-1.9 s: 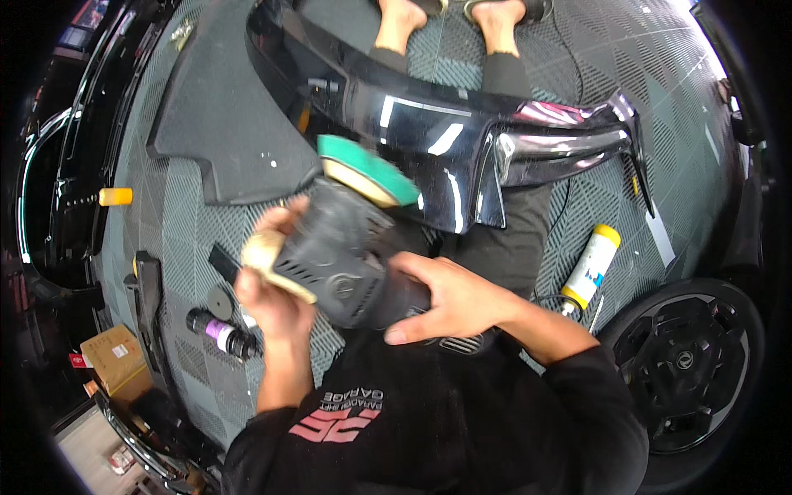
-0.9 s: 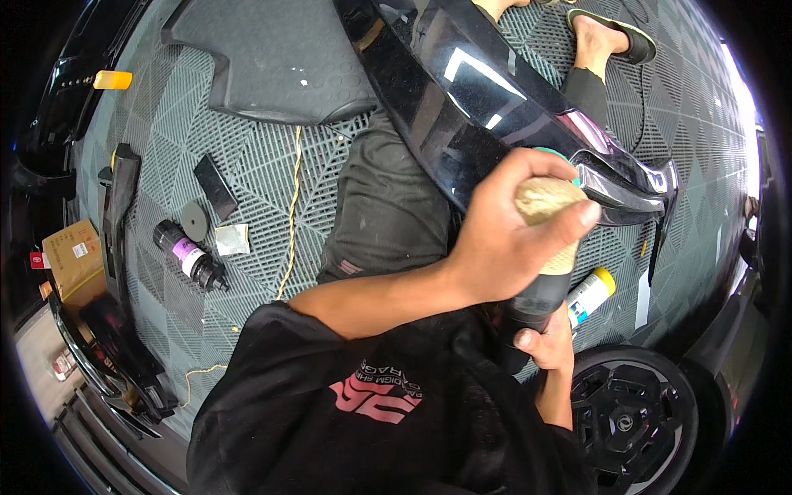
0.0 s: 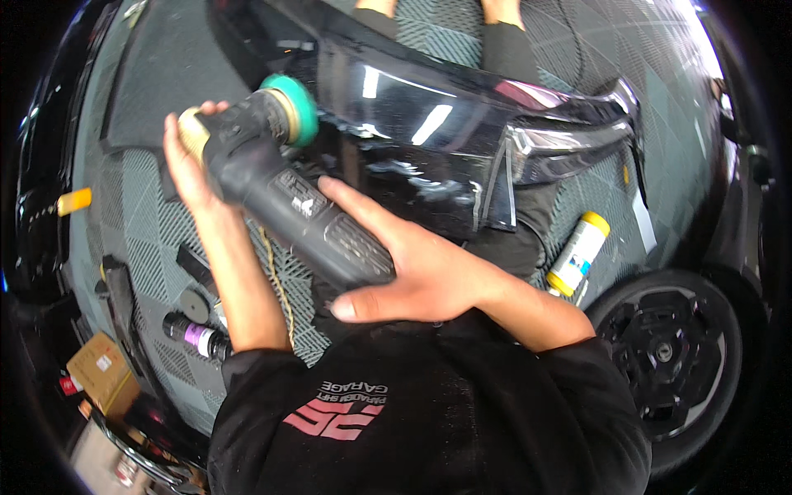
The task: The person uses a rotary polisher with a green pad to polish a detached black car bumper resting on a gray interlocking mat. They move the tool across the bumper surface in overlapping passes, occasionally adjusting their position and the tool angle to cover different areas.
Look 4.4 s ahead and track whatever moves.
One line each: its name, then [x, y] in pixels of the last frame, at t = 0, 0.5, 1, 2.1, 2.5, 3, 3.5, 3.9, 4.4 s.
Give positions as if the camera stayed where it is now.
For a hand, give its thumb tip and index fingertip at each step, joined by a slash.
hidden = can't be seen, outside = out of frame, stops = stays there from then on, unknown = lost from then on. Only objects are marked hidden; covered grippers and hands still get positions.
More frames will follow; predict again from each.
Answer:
black rotary polisher with green pad: [275, 188] [449, 276] [489, 188] [568, 152] [610, 167] [464, 96] [353, 107] [488, 145] [583, 169]
left hand: [173, 120]/[206, 112] [341, 186]/[351, 162] [440, 28]/[429, 13] [526, 7]/[516, 3] [605, 54]/[581, 45] outside outside outside [595, 51]/[573, 41]
right hand: [344, 315]/[332, 183] [505, 369]/[498, 284] [532, 341]/[502, 229] [629, 288]/[583, 196] [649, 282]/[602, 227] [572, 249]/[507, 143] [446, 236]/[415, 140] [571, 285]/[521, 192] [611, 286]/[570, 220]

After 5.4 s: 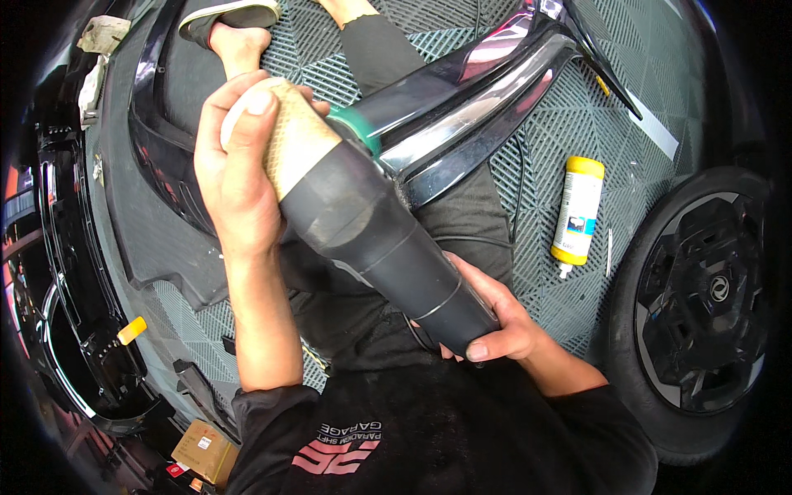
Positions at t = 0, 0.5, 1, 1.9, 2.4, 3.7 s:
black rotary polisher with green pad: [365, 235] [335, 224] [316, 233] [288, 235] [331, 215] [199, 237]
left hand: [263, 90]/[268, 75] [228, 92]/[240, 75] [197, 111]/[223, 91] [192, 112]/[216, 93] [234, 78]/[254, 54] [128, 166]/[139, 146]
right hand: [472, 358]/[430, 261] [463, 360]/[414, 264] [448, 393]/[404, 270] [426, 395]/[376, 270] [442, 399]/[436, 239] [236, 341]/[252, 239]

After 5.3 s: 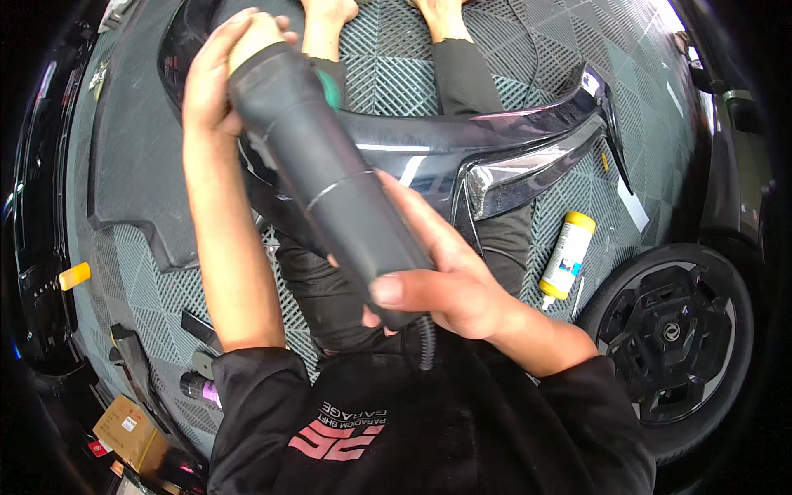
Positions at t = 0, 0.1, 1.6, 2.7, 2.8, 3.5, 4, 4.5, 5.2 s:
black rotary polisher with green pad: [309, 151] [302, 150] [451, 224] [497, 220] [507, 214] [488, 212] [398, 226] [273, 197] [219, 156]
left hand: [249, 17]/[275, 15] [232, 23]/[257, 19] [399, 73]/[396, 59] [479, 73]/[466, 59] [495, 74]/[479, 60] [468, 73]/[449, 56] [321, 67]/[332, 55] [190, 78]/[215, 64] [162, 54]/[180, 51]
right hand: [384, 295]/[375, 183] [361, 287]/[360, 181] [506, 328]/[461, 271] [541, 318]/[486, 270] [548, 314]/[491, 267] [537, 321]/[474, 277] [472, 336]/[413, 277] [336, 306]/[310, 253] [251, 191]/[230, 187]

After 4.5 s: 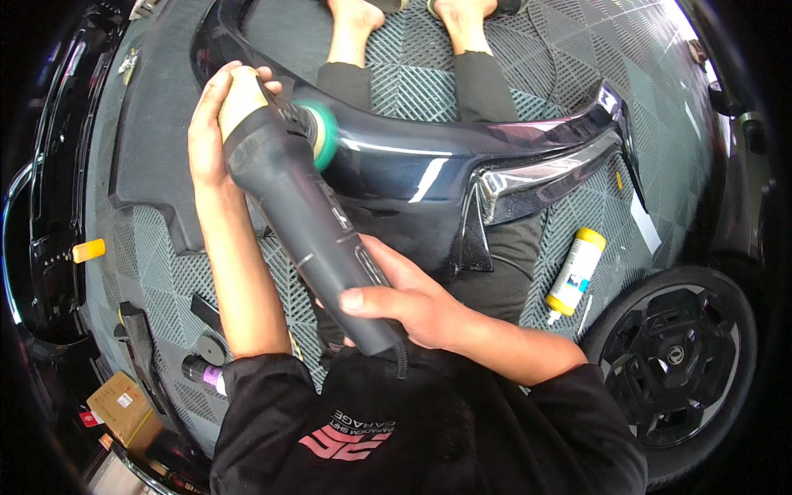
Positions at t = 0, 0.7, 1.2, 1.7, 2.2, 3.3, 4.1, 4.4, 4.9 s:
black rotary polisher with green pad: [291, 192] [244, 150] [262, 124] [317, 146] [457, 174] [475, 200] [302, 212] [317, 221] [332, 227]
left hand: [222, 76]/[245, 65] [195, 50]/[212, 49] [220, 22]/[239, 24] [276, 19]/[292, 23] [403, 34]/[411, 38] [452, 64]/[447, 54] [228, 85]/[250, 70] [245, 84]/[268, 70] [260, 87]/[282, 75]
right hand: [340, 296]/[321, 248] [271, 183]/[252, 179] [292, 159]/[274, 158] [384, 210]/[335, 198] [542, 279]/[471, 241] [561, 274]/[474, 276] [377, 305]/[337, 274] [390, 320]/[351, 283] unknown

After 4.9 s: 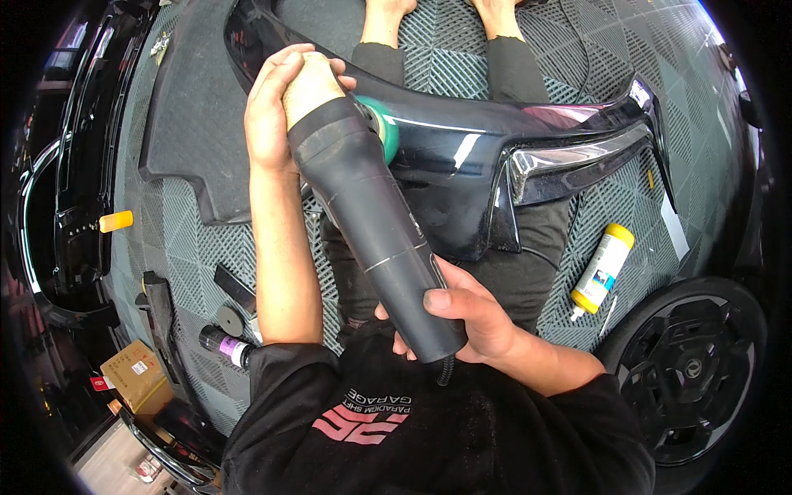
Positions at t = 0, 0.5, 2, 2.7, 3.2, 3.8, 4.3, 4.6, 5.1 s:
black rotary polisher with green pad: [356, 194] [376, 194] [350, 189] [365, 194] [373, 198] [369, 195] [363, 192] [353, 189] [324, 176]
left hand: [291, 57]/[312, 48] [315, 48]/[336, 42] [283, 60]/[307, 48] [299, 57]/[321, 47] [311, 54]/[334, 44] [307, 54]/[330, 45] [299, 55]/[324, 44] [288, 57]/[313, 45] [260, 63]/[282, 51]

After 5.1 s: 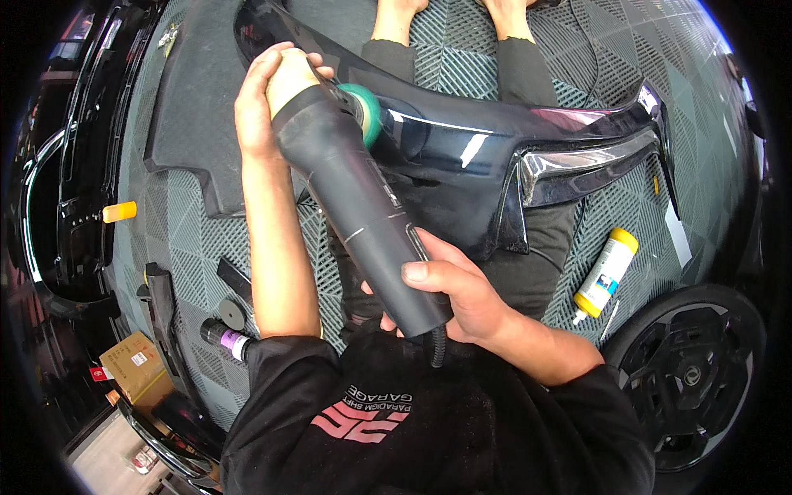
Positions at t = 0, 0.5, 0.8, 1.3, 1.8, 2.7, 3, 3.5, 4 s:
black rotary polisher with green pad: [334, 171] [464, 193] [444, 172] [304, 130] [263, 116] [285, 112] [277, 98] [319, 93] [319, 86]
left hand: [272, 56]/[294, 44] [425, 52]/[428, 41] [407, 32]/[414, 24] [257, 29]/[280, 18] [222, 37]/[239, 27] [240, 26]/[257, 20] [247, 11]/[265, 6] outside outside
right hand: [406, 270]/[372, 240] [522, 319]/[466, 280] [502, 304]/[449, 273] [339, 204]/[332, 189] [270, 164]/[276, 156] [317, 181]/[308, 161] [290, 187]/[303, 140] [340, 214]/[342, 144] [340, 201]/[342, 137]

